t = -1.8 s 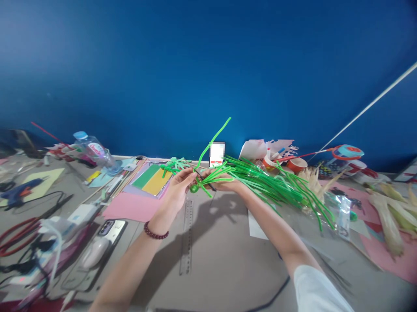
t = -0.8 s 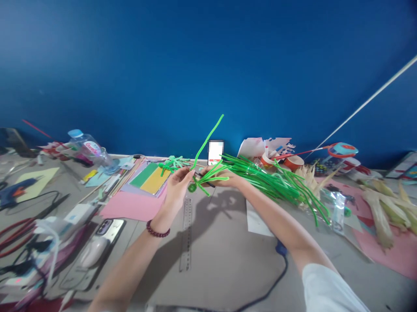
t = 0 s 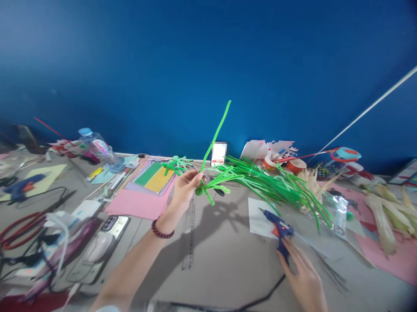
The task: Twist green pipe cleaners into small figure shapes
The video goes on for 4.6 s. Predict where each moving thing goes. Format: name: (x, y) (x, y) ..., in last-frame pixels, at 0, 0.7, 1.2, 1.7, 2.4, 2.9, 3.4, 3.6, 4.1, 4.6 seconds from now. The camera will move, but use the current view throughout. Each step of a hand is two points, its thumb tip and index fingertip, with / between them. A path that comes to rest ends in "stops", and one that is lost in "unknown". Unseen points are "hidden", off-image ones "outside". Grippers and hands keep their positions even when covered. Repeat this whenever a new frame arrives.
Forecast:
green pipe cleaner figure: (208, 185) (210, 186) (213, 194) (217, 207) (217, 201) (215, 198) (218, 201) (217, 206) (220, 212) (218, 208)
long green pipe cleaner piece: (216, 136) (222, 139) (232, 144) (256, 163) (249, 164) (241, 165) (244, 171) (241, 185) stops
black-handled scissors: (218, 191) (218, 191) (218, 191) (218, 191) (219, 190) (215, 192) (219, 195) (219, 200) stops
left hand: (203, 174)/(202, 174) (204, 175)/(203, 175) (212, 181)/(210, 182) (220, 191)/(217, 192) (217, 187)/(216, 184) (213, 183)/(213, 180) (217, 187)/(217, 184) (219, 193)/(217, 191) (215, 200)/(214, 206) (215, 196)/(213, 203)
right hand: (281, 257)/(284, 242) (282, 258)/(283, 247) (276, 245)/(274, 235) (232, 184)/(226, 178) (215, 193)/(214, 185) (218, 201)/(220, 205) (220, 203)/(219, 208) (219, 206)/(219, 214) (217, 213)/(221, 220) (221, 210)/(224, 218)

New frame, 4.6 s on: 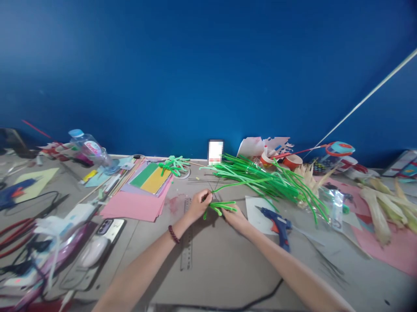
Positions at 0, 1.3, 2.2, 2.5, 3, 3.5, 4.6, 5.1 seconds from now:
green pipe cleaner figure: (216, 206) (216, 213) (215, 213) (216, 212) (214, 206) (211, 212) (214, 213) (207, 209)
black-handled scissors: (216, 200) (216, 203) (217, 203) (223, 202) (222, 203) (221, 208) (221, 212) (221, 212)
left hand: (212, 195)/(210, 202) (212, 198)/(211, 207) (212, 198)/(211, 207) (211, 196)/(210, 203) (209, 197)/(210, 197) (208, 199)/(212, 197) (210, 199)/(215, 197) (194, 186)/(196, 184)
right hand: (218, 208)/(222, 216) (219, 213)/(226, 218) (217, 214)/(224, 220) (221, 206)/(224, 215) (224, 209)/(221, 203) (224, 211)/(219, 208) (219, 205)/(217, 200) (216, 214)/(214, 214)

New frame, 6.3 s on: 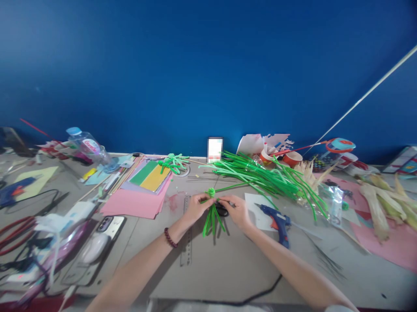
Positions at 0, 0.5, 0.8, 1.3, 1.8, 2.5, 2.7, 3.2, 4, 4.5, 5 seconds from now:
green pipe cleaner figure: (212, 205) (214, 200) (210, 199) (222, 199) (212, 195) (221, 195) stops
left hand: (217, 200)/(214, 204) (209, 192)/(215, 198) (212, 196)/(216, 197) (212, 200)/(210, 191) (214, 195)/(213, 196) (217, 201)/(219, 201) (215, 201)/(217, 204) (213, 202)/(217, 206) (217, 201)/(219, 207) (220, 199)/(218, 208) (222, 203)/(222, 213)
right hand: (221, 200)/(218, 200) (223, 199)/(220, 198) (221, 201)/(220, 190) (225, 197)/(221, 195) (225, 197)/(223, 195) (220, 196)/(220, 198) (221, 195)/(222, 199) (218, 198)/(218, 200) (218, 200)/(216, 200) (218, 201)/(214, 199) (221, 199)/(220, 205)

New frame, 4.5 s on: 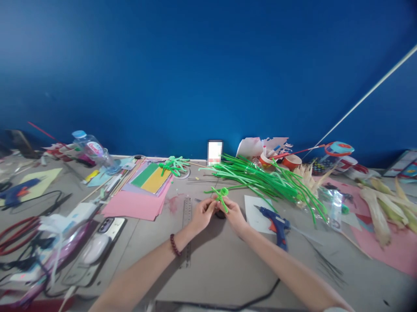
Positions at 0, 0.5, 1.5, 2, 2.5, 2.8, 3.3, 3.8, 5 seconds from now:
green pipe cleaner figure: (221, 196) (222, 197) (220, 199) (217, 197) (201, 186) (200, 185) (200, 185) (207, 190) (206, 194)
long green pipe cleaner piece: (231, 187) (231, 187) (231, 187) (231, 187) (231, 187) (211, 194) (250, 198) (245, 213) (244, 210)
left hand: (219, 202)/(217, 211) (221, 206)/(221, 215) (218, 203)/(216, 214) (214, 200)/(213, 210) (202, 190)/(204, 197) (201, 189)/(204, 195) (203, 189)/(205, 194) (208, 193)/(206, 196) (205, 192)/(205, 198)
right hand: (217, 203)/(214, 202) (220, 201)/(219, 207) (219, 204)/(219, 207) (217, 202)/(217, 203) (223, 192)/(218, 192) (216, 195)/(213, 194) (214, 193)/(209, 193) (210, 196)/(208, 196) (210, 196)/(208, 197)

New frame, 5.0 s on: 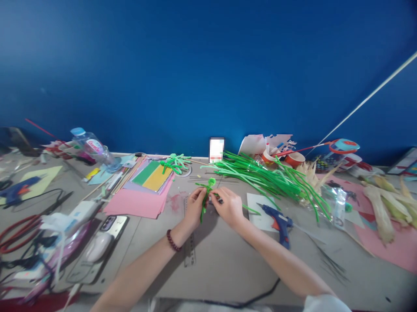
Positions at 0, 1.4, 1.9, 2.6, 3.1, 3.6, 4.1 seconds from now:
green pipe cleaner figure: (208, 192) (210, 192) (209, 191) (206, 190) (215, 202) (213, 199) (216, 192)
long green pipe cleaner piece: (248, 209) (248, 199) (249, 199) (247, 211) (228, 189) (251, 201) (252, 210)
left hand: (208, 190)/(207, 196) (211, 192)/(211, 191) (209, 190)/(208, 189) (207, 191)/(205, 192) (216, 204)/(215, 203) (215, 199)/(216, 202) (209, 195)/(214, 196)
right hand: (213, 194)/(211, 195) (214, 195)/(213, 192) (214, 193)/(213, 195) (214, 191)/(213, 197) (220, 193)/(219, 195) (216, 197)/(216, 201) (218, 203)/(218, 206)

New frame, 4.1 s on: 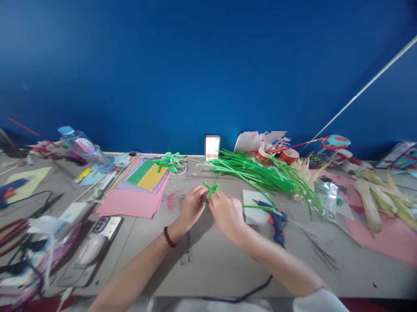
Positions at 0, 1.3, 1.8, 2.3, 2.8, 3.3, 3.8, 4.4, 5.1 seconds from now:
green pipe cleaner figure: (212, 190) (198, 188) (216, 205) (204, 190) (195, 186) (204, 186) (205, 187) (210, 185) (207, 184)
long green pipe cleaner piece: (248, 206) (210, 187) (214, 188) (234, 202) (214, 196) (233, 227) (227, 224) (220, 221) (218, 225)
left hand: (205, 193)/(210, 194) (200, 187)/(196, 190) (214, 203)/(213, 205) (204, 190)/(204, 190) (198, 184)/(196, 184) (203, 186)/(201, 185) (205, 187)/(203, 185) (211, 191)/(208, 187) (204, 191)/(207, 189)
right hand: (214, 200)/(213, 203) (209, 191)/(207, 198) (214, 185)/(216, 189) (204, 202)/(204, 205) (209, 194)/(208, 197) (205, 191)/(203, 187) (208, 189)/(205, 189) (210, 186)/(211, 188) (208, 191)/(206, 187)

